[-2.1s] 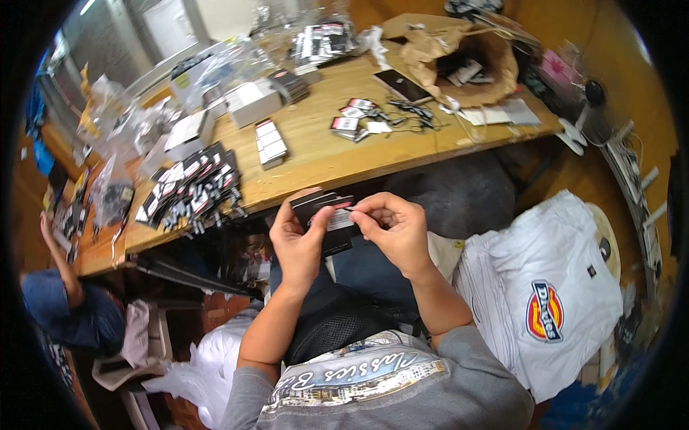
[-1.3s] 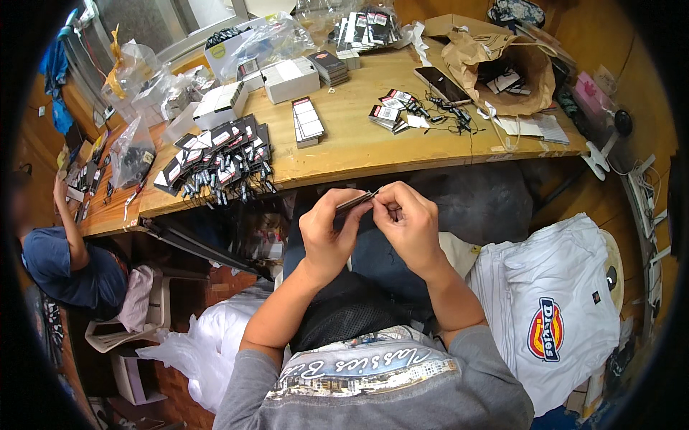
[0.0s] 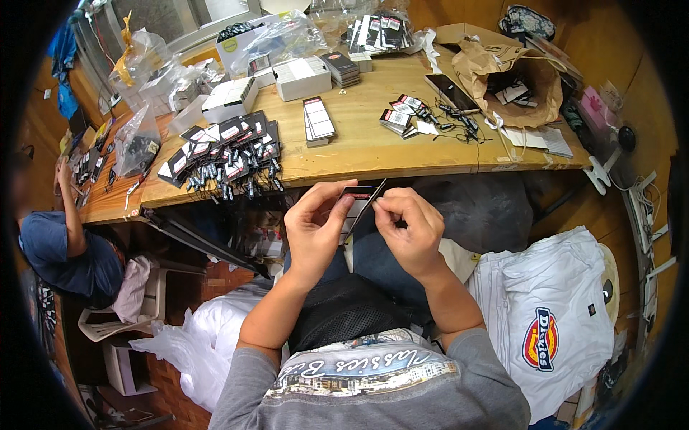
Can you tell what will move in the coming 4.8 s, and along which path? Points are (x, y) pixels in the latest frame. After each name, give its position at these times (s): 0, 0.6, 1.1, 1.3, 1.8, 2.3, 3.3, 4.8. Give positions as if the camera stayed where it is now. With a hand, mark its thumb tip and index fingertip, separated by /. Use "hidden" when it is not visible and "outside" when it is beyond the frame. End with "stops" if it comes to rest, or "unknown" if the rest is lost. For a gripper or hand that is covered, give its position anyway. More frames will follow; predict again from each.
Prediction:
bundle of hang tags with string: (362, 204) (367, 205) (343, 228) (327, 226) (357, 240) (344, 216) (337, 255) (244, 131)
left hand: (348, 198)/(352, 182) (355, 209)/(365, 197) (344, 195)/(344, 195) (314, 191)/(316, 190) (344, 207)/(342, 205) (303, 185)/(307, 185) (355, 213)/(351, 197) (251, 116)/(260, 105)
right hand: (378, 208)/(388, 204) (379, 207)/(386, 202) (366, 207)/(372, 202) (382, 207)/(380, 202) (362, 215)/(360, 203) (380, 214)/(375, 203) (373, 210)/(369, 204) (391, 101)/(391, 97)

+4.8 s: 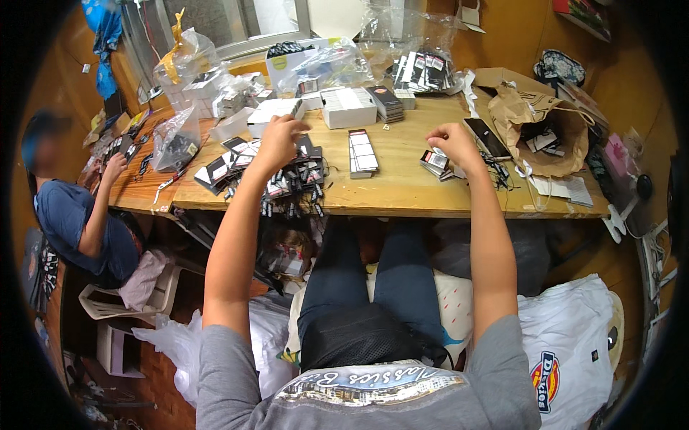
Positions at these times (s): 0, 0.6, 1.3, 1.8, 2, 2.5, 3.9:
stack of black Dickies tags: (385, 103) (379, 99) (385, 121) (394, 155) stops
long white tag with red header: hidden (360, 153) (362, 149) (359, 140) (356, 151) (356, 147) (413, 249)
black Dickies hang tag: hidden hidden hidden (390, 143) (387, 141) (394, 123) (408, 223)
left hand: (295, 139)/(305, 130) (363, 160)/(348, 127) (363, 156)/(350, 121) (353, 115)/(347, 113) (350, 126)/(344, 125) (346, 121)/(342, 124) (397, 197)/(388, 199)
right hand: (430, 142)/(429, 138) (379, 124)/(389, 97) (389, 151)/(404, 122) (391, 145)/(401, 121) (387, 147)/(397, 121) (394, 111)/(404, 98) (450, 160)/(451, 160)

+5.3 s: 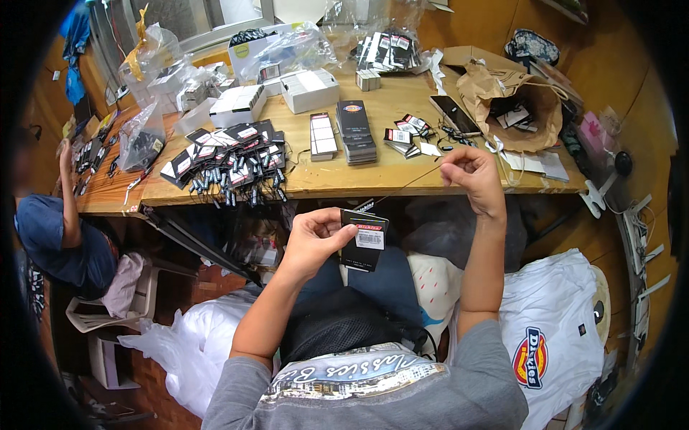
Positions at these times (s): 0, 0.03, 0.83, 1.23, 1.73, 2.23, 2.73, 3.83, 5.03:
long white tag with red header: hidden hidden (355, 260) (349, 244) (341, 223) (342, 219) hidden (345, 222) (317, 258)
black Dickies hang tag: (361, 247) (360, 248) (346, 231) (323, 213) (347, 217) (358, 209) (352, 207) (350, 217) (329, 231)
small barcode tag: (369, 235) (369, 236) (349, 211) (351, 211) (355, 212) (360, 214) (353, 219) hidden (341, 233)
black string with plastic seal: (403, 187) (402, 188) (376, 211) (371, 228) (367, 236) (366, 247) (364, 252) hidden (354, 247)
left hand: (356, 229)/(357, 220) (356, 230)/(357, 222) (335, 206)/(334, 194) (340, 208)/(333, 196) (348, 220)/(350, 204) (344, 228)/(352, 200) (339, 223)/(342, 198) (336, 224)/(340, 214) (314, 217)/(314, 218)
right hand: (443, 167)/(442, 166) (445, 164)/(444, 163) (376, 204)/(370, 196) (367, 207)/(368, 206) (367, 214)/(372, 213) (369, 205)/(376, 206) (365, 215)/(368, 211) (362, 223)/(369, 220) (359, 241)/(357, 234)

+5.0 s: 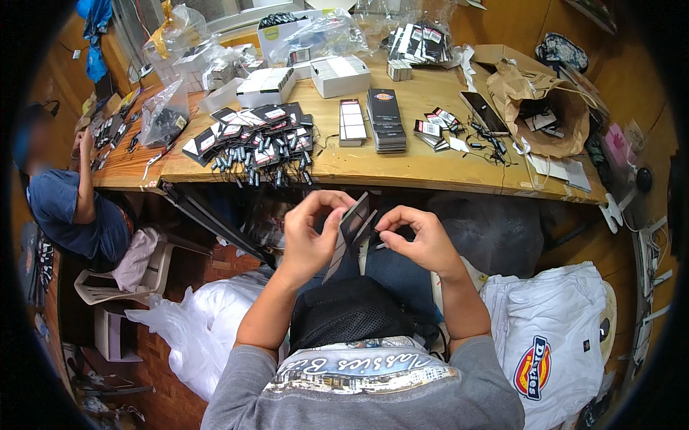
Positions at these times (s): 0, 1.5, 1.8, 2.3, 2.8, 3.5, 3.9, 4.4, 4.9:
long white tag with red header: (339, 249) (362, 258) (353, 270) (343, 281) (223, 131) hidden hidden hidden hidden
black Dickies hang tag: (354, 223) hidden (364, 267) (347, 276) (230, 122) hidden hidden hidden hidden
black string with plastic seal: (378, 241) (385, 223) (386, 237) (379, 235) (214, 160) hidden hidden hidden hidden
long white tag with red header: hidden hidden hidden hidden (350, 118) (350, 118) (357, 112) (377, 107) (402, 171)
black Dickies hang tag: hidden hidden hidden hidden hidden (378, 112) (381, 107) (385, 87) (381, 132)
left hand: (340, 207)/(340, 208) (377, 224)/(371, 207) (388, 240)/(373, 211) (353, 255)/(396, 247) (228, 151)/(228, 145) (345, 123)/(335, 100) (350, 123)/(344, 88) (367, 72)/(366, 68) (368, 110)/(365, 114)
right hand: (384, 235)/(382, 228) (392, 227)/(390, 217) (393, 239)/(390, 230) (390, 233)/(384, 222) (351, 198)/(342, 190) (382, 117)/(387, 91) (380, 106)/(390, 77) (389, 70)/(400, 55) (428, 128)/(434, 120)

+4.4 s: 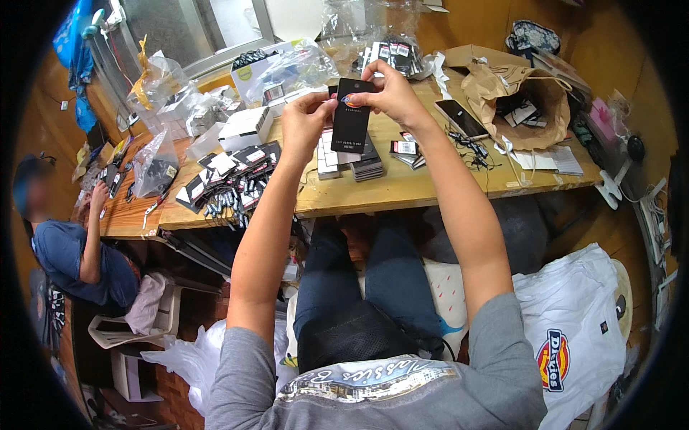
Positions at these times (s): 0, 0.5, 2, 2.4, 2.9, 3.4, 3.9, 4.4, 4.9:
long white tag with red header: (335, 145) (364, 206) (374, 269) (372, 262) (366, 242) (353, 258) (342, 270) (334, 281) (333, 265)
black Dickies hang tag: (351, 116) (354, 161) (372, 228) (371, 227) (380, 207) (361, 245) (368, 266) (343, 251) (339, 235)
small barcode tag: hidden (404, 141) (383, 202) (379, 210) (381, 186) (362, 230) (373, 250) (342, 233) (351, 234)
black string with plastic seal: hidden hidden (442, 147) (441, 105) (419, 108) (399, 215) (389, 218) (383, 229) hidden
left hand: (332, 104)/(332, 99) (338, 142)/(336, 146) (370, 205)/(373, 197) (372, 211)/(363, 192) (370, 189)/(376, 183) (355, 230)/(354, 235) (366, 252)/(367, 252) (341, 235)/(338, 228) (347, 239)/(340, 223)
right hand: (352, 98)/(362, 81) (406, 145)/(411, 136) (439, 137)/(439, 134) (443, 98)/(445, 98) (426, 107)/(424, 107) (430, 202)/(428, 197) (443, 176)/(438, 182) (391, 208)/(386, 200) (363, 231)/(366, 229)

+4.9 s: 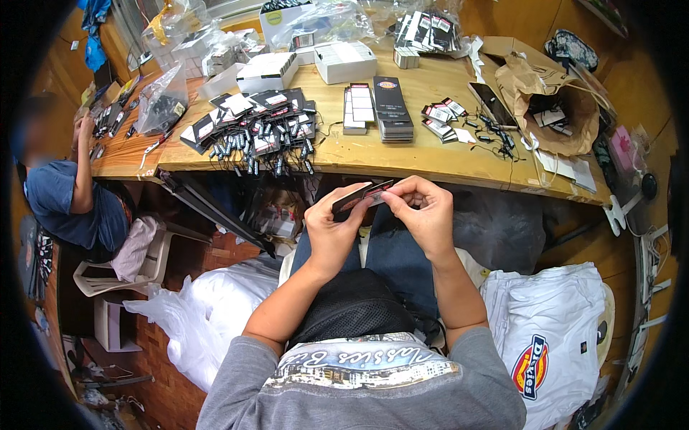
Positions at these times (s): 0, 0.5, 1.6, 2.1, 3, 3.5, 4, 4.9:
long white tag with red header: (361, 226) (365, 206) (323, 212) (356, 209) (359, 231) (341, 220) (348, 246) hidden
black Dickies hang tag: (360, 196) (372, 200) (381, 197) (377, 199) (365, 222) (370, 230) (368, 230) hidden
black string with plastic seal: hidden hidden hidden hidden hidden (364, 203) (393, 211) (394, 209)
left hand: (368, 201)/(364, 183) (370, 206)/(376, 190) (362, 212)/(382, 194) (358, 202)/(360, 185) (365, 207)/(368, 203) (316, 178)/(316, 181) (363, 202)/(370, 193) (378, 216)/(371, 196)
right hand: (387, 195)/(391, 194) (392, 202)/(398, 201) (392, 202)/(397, 203) (384, 207)/(390, 204) (378, 217)/(383, 213) (387, 219)/(383, 215) (397, 221)/(396, 199) (396, 217)/(397, 198)

